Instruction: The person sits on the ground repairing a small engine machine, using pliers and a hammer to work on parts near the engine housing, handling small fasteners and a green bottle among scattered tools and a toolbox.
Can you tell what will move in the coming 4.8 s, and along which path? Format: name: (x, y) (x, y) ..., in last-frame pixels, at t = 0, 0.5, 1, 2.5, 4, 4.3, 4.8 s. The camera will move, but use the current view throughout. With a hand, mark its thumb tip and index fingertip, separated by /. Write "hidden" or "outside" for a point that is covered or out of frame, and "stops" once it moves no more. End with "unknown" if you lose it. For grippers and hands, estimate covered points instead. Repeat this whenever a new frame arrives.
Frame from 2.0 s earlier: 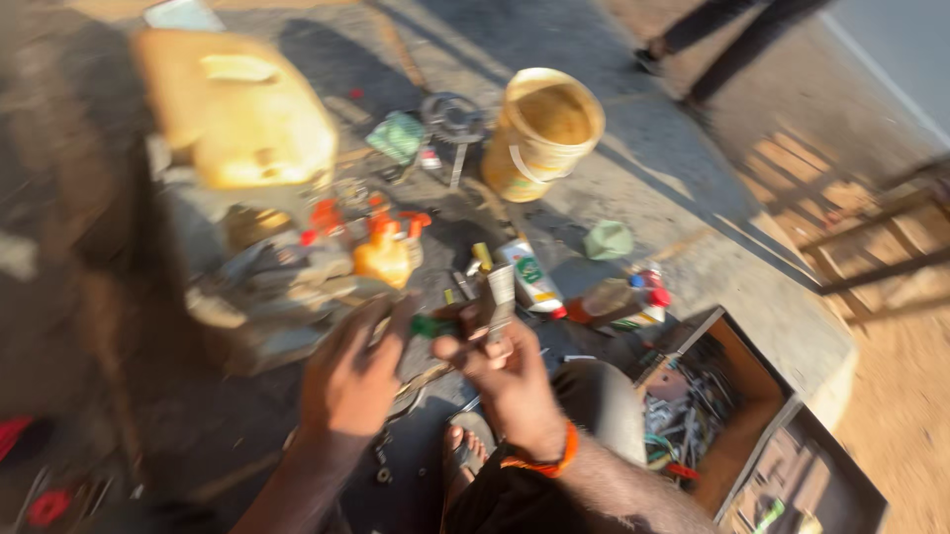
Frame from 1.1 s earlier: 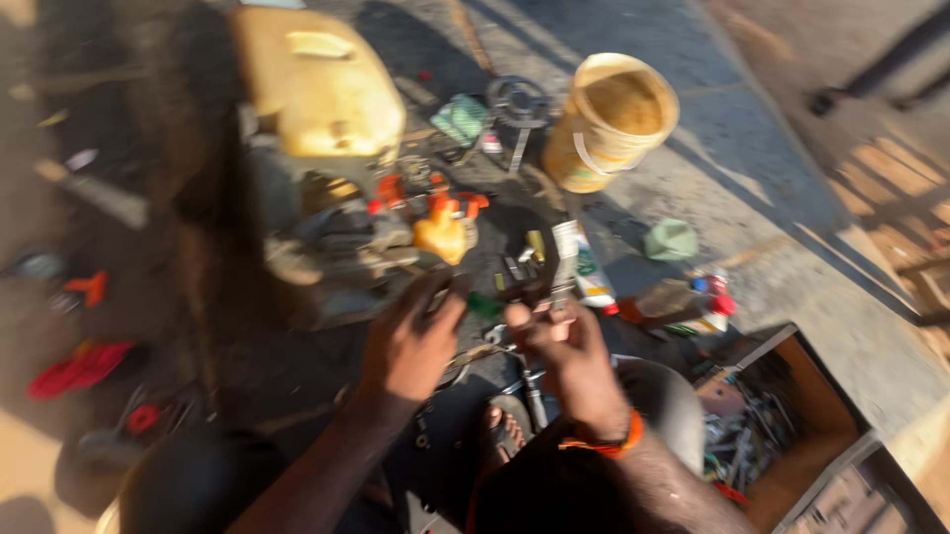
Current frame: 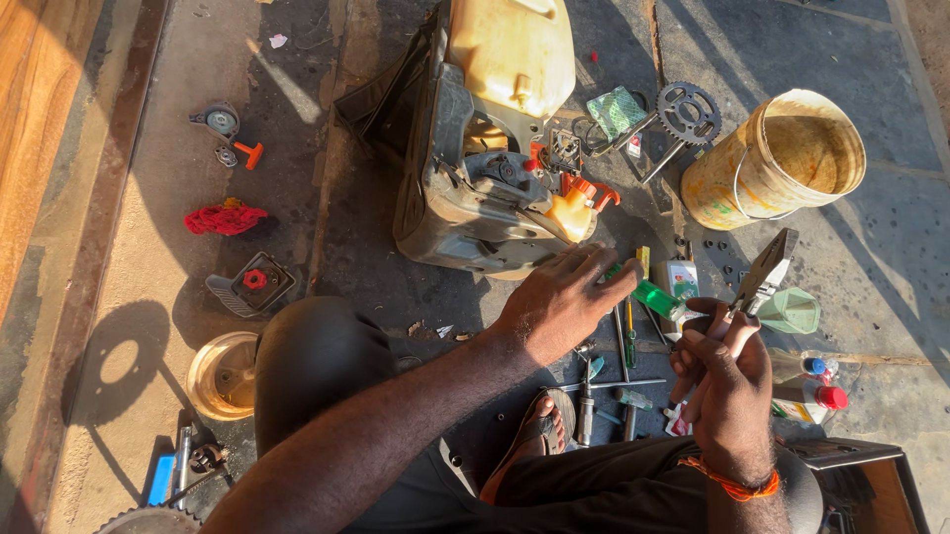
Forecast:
pliers with pale pink handles: (739, 317) (695, 315) (646, 320) (668, 272) (702, 259) (666, 272) (640, 275)
screwdriver with translucent green handle: (649, 295) (655, 273) (605, 264) (618, 227) (640, 241) (619, 242) (593, 229)
left hand: (608, 293)/(634, 263) (606, 277)/(629, 246) (598, 269)/(609, 241) (575, 246)/(588, 219) (598, 237)/(625, 211) (602, 241)/(612, 226) (581, 235)/(603, 202)
right hand: (695, 335)/(692, 307) (655, 337)/(692, 311) (628, 343)/(666, 313) (635, 297)/(675, 289) (661, 293)/(689, 255) (630, 294)/(667, 275) (613, 292)/(653, 287)

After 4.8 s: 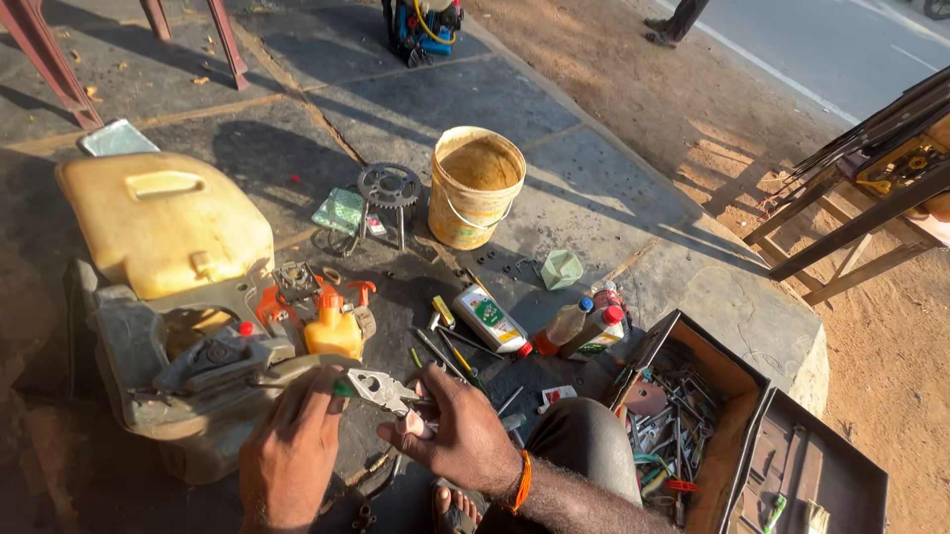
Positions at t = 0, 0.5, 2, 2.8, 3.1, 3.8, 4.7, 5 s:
pliers with pale pink handles: (398, 403) (434, 380) (450, 339) (463, 364) (462, 355) (524, 333) (469, 358) (472, 361)
screwdriver with translucent green handle: (341, 390) (350, 393) (386, 370) (378, 365) (391, 362) (408, 365) (399, 361) (401, 358)
left hand: (337, 400)/(332, 366) (345, 402)/(336, 370) (357, 386)/(354, 359) (349, 387)/(344, 353) (361, 391)/(359, 354) (373, 403)/(375, 364) (368, 389)/(367, 346) (372, 388)/(370, 348)
right hand: (384, 438)/(416, 402) (416, 387)/(407, 396) (431, 385)/(436, 353) (425, 398)/(457, 377) (428, 393)/(453, 350) (485, 368)/(504, 342) (453, 398)/(462, 385) (454, 398)/(464, 387)

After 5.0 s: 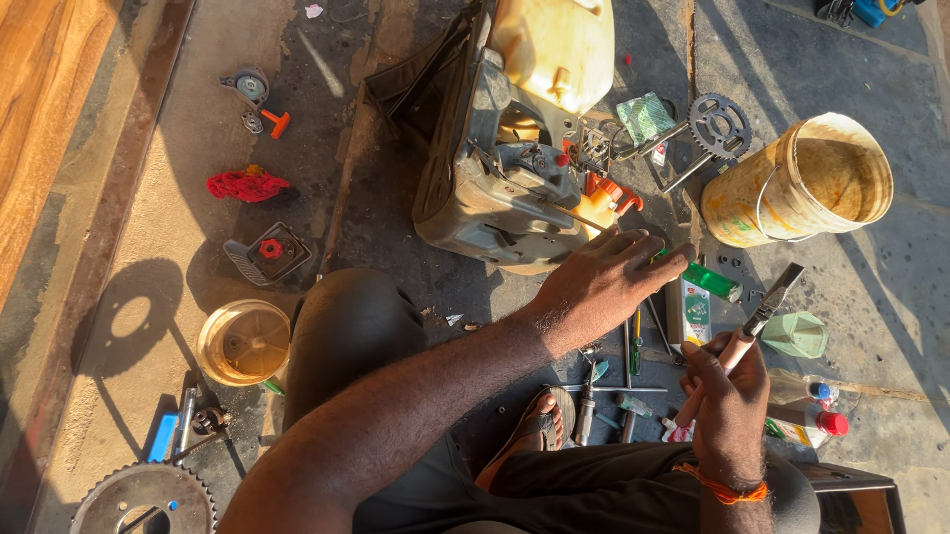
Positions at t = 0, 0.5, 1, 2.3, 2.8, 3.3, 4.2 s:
pliers with pale pink handles: (745, 335) (838, 380) (774, 360) (684, 343) (683, 349) (850, 399) (699, 263)
screwdriver with translucent green handle: (704, 277) (698, 269) (667, 277) (600, 277) (602, 264) (628, 237) hidden
left hand: (646, 277)/(690, 246) (638, 274)/(681, 238) (607, 283)/(647, 253) (605, 295)/(595, 280) (614, 287)/(593, 277) (660, 266)/(637, 255) (621, 258)/(621, 240)
right hand: (695, 348)/(710, 347) (760, 371)/(814, 349) (681, 369)/(718, 350) (645, 353)/(643, 352) (654, 342)/(636, 348) (808, 409)/(779, 375) (672, 276)/(667, 250)

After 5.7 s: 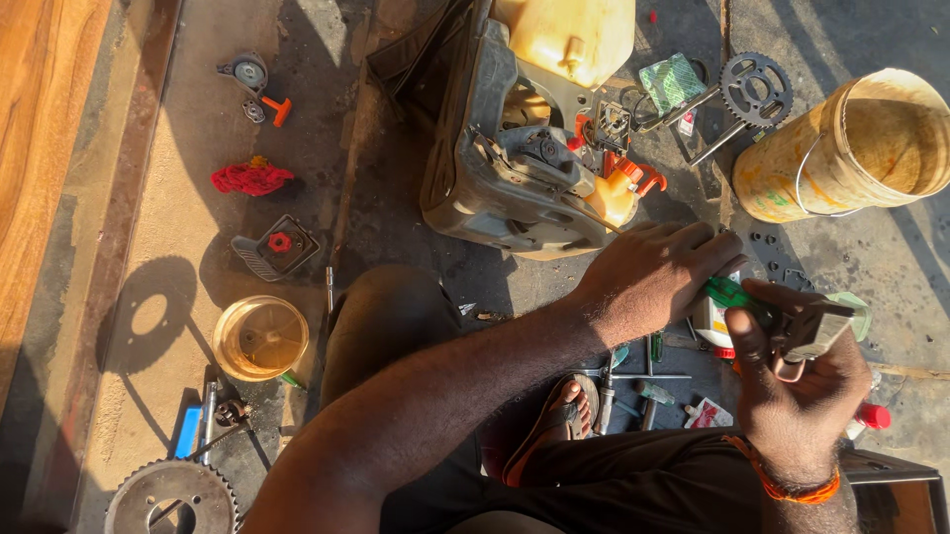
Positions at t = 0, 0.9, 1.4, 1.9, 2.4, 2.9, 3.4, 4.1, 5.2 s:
pliers with pale pink handles: (802, 338) (800, 326) (722, 327) (717, 335) (762, 341) (768, 334) (770, 332) (770, 310) outside
screwdriver with translucent green handle: (723, 291) (713, 285) (711, 288) (709, 292) (707, 296) (698, 291) (700, 289) (706, 284) (661, 271)
left hand: (726, 272)/(726, 249) (703, 276)/(711, 243) (690, 286)/(713, 264) (711, 285)/(698, 268) (710, 285)/(716, 258) (705, 284)/(708, 251) (708, 284)/(708, 248) (701, 267)/(712, 239) (702, 244)/(678, 234)
right hand: (734, 317)/(757, 297) (722, 302)/(748, 288) (685, 313)/(707, 302) (680, 323)/(710, 315) (698, 319)/(729, 298) (703, 309)/(730, 295) (699, 309)/(728, 293) (714, 307)/(732, 276) (901, 374)/outside

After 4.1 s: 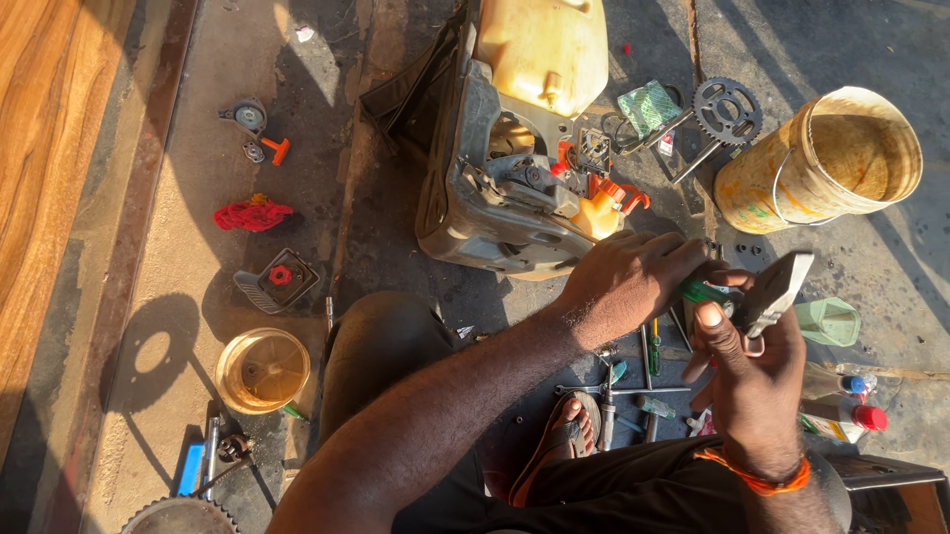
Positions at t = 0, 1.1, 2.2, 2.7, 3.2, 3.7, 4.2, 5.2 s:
pliers with pale pink handles: (757, 311) outside (804, 297) (772, 281) (809, 305) (756, 335) (775, 322) (772, 323)
screwdriver with translucent green handle: (698, 291) (655, 280) (651, 273) (646, 275) (665, 278) (680, 285) (689, 296) (688, 289)
left hand: (692, 275)/(700, 249) (690, 254)/(668, 246) (684, 246)/(665, 232) (677, 247)/(653, 242) (684, 249)/(667, 248) (688, 261)/(674, 241) (693, 275)/(672, 256) (699, 268)/(676, 249)
right hand: (706, 310)/(721, 282) (876, 360)/(938, 359) (733, 326)/(743, 302) (726, 313)/(715, 292) (731, 328)/(773, 295) (697, 337)/(757, 325) (709, 322)/(761, 332) (709, 327)/(761, 332)

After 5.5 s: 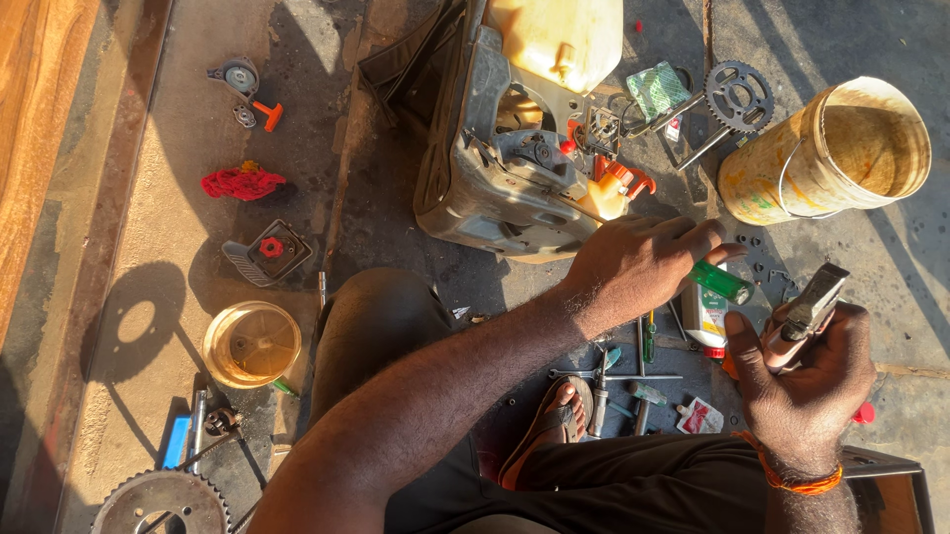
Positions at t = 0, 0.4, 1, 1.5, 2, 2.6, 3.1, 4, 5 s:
pliers with pale pink handles: (800, 323) (816, 313) outside (878, 324) (863, 319) (846, 327) (848, 324) (838, 324) (766, 323)
left hand: (727, 259)/(708, 234) (736, 241)/(723, 221) (717, 250)/(721, 222) (734, 261)/(729, 227) (732, 261)/(720, 229) (696, 267)/(720, 246) (690, 278)/(722, 259) (687, 277)/(717, 254) (714, 251)/(713, 222)
right hand: (730, 323)/(785, 334) (760, 337)/(816, 317) (901, 376)/outside (779, 326)/(823, 330) (767, 322)/(813, 326) (761, 326)/(804, 325) (762, 329)/(809, 321) (751, 331)/(797, 323) (702, 337)/(748, 342)

